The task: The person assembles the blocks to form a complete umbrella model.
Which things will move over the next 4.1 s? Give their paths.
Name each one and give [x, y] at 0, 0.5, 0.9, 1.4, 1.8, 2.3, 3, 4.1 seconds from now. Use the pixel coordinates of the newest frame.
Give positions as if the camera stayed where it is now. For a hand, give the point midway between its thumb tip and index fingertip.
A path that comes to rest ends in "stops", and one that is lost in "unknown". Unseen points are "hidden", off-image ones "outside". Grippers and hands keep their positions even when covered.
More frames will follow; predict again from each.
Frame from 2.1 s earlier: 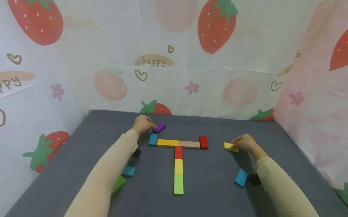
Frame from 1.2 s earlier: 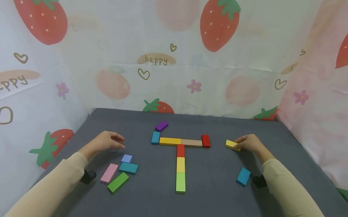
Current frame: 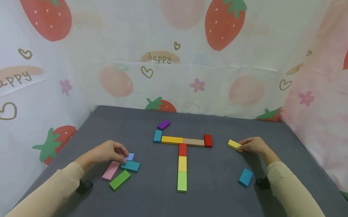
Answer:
teal rectangular block: [130, 166] [131, 167] [134, 165] [137, 163] [141, 152] [159, 126] [173, 116] [180, 122]
small lavender square block: [130, 157] [132, 156] [134, 155] [138, 152] stops
left hand: [129, 156] [132, 160] [134, 159] [136, 159] [140, 149] [156, 125] [170, 116] [176, 120]

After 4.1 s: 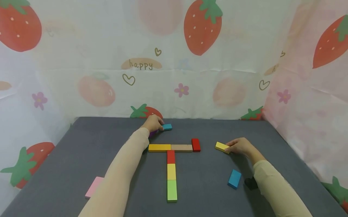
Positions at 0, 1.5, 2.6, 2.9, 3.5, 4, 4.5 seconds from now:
pink rectangular block: [95, 187] [95, 187] [95, 187] [95, 187] [95, 186] [96, 182] [98, 179]
left hand: [163, 125] [147, 122] [116, 161] [102, 170] [95, 182] [98, 180] [98, 177]

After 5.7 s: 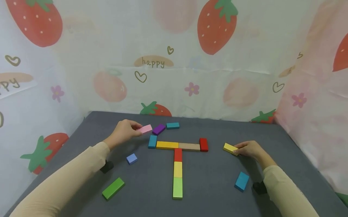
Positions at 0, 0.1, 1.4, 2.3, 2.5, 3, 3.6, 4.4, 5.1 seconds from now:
pink rectangular block: [145, 130] [152, 126] [186, 123] [189, 128] stops
left hand: [143, 129] [149, 126] [182, 121] [185, 125] [184, 125] [184, 125] [167, 115] [131, 140] [133, 151]

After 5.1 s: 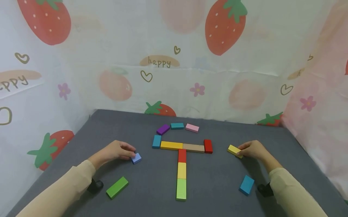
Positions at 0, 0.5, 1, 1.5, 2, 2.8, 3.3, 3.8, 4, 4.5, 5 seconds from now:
yellow rectangular block: [235, 151] [231, 149] [223, 138] [211, 133] [206, 132] [205, 133] stops
right hand: [231, 149] [228, 147] [219, 137] [208, 131] [204, 131] [202, 133] stops

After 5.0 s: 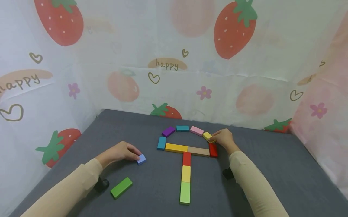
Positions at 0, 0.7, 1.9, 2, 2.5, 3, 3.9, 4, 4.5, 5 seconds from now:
right hand: [206, 137] [204, 129] [194, 130] [194, 130] [193, 129] [185, 124] [182, 125] [183, 125] [197, 124] [196, 129]

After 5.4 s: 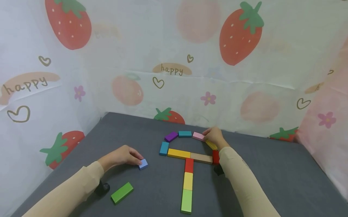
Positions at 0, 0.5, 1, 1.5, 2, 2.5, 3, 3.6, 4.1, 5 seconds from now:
right hand: [199, 135] [200, 134] [207, 139] [206, 139] [207, 140] [206, 140] [206, 140] [206, 140] [206, 140] [247, 167]

